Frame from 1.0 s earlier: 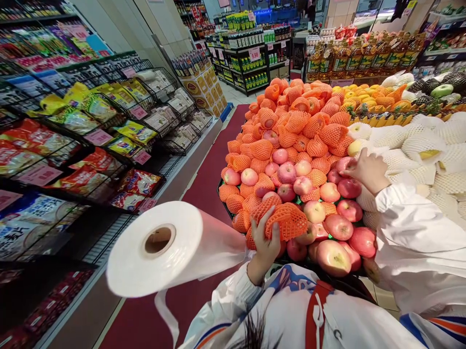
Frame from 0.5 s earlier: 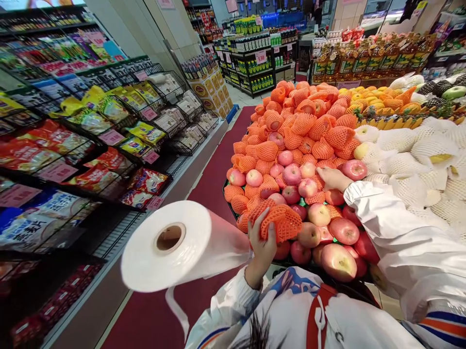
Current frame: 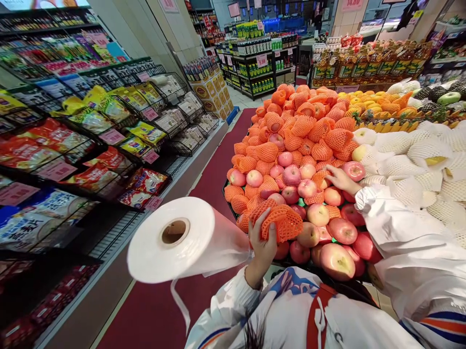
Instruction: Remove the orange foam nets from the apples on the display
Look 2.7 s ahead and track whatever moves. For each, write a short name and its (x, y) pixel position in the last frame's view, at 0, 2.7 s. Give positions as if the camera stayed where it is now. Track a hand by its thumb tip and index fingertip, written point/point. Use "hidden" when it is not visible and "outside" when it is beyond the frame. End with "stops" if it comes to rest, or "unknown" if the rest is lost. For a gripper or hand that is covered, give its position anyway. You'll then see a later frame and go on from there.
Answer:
bunch of orange foam nets: (279, 222) (297, 234)
left hand: (270, 222)/(269, 212) (296, 246)/(292, 235)
right hand: (326, 176)/(323, 173) (319, 186)/(324, 185)

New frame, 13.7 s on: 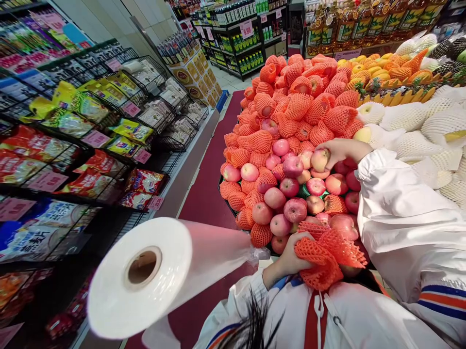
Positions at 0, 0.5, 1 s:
pale yellow-pink apple: (320, 159) (334, 162) (333, 161)
left hand: (323, 264)/(312, 250) (321, 265)/(310, 250) (316, 272)/(310, 253)
right hand: (325, 166)/(317, 154) (333, 171)/(323, 158) (326, 200)/(323, 204)

